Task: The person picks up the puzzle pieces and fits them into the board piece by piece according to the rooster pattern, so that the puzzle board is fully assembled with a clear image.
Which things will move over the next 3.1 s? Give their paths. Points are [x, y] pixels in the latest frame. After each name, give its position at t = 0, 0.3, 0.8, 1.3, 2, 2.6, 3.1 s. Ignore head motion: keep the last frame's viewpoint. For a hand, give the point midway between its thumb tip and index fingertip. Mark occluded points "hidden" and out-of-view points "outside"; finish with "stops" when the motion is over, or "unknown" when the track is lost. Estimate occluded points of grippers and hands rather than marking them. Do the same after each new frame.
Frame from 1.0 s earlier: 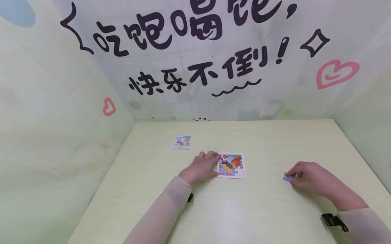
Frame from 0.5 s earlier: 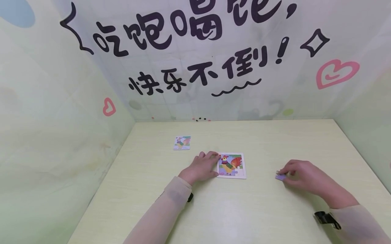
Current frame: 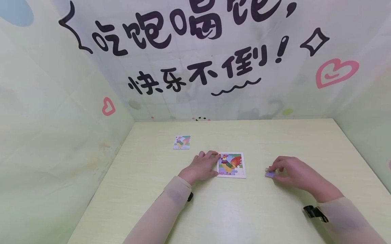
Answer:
small purple puzzle piece: [270, 174] [262, 172] [251, 171] [242, 173] [237, 172] stops
right hand: [273, 176] [266, 175] [255, 174] [246, 176] [242, 175] stops

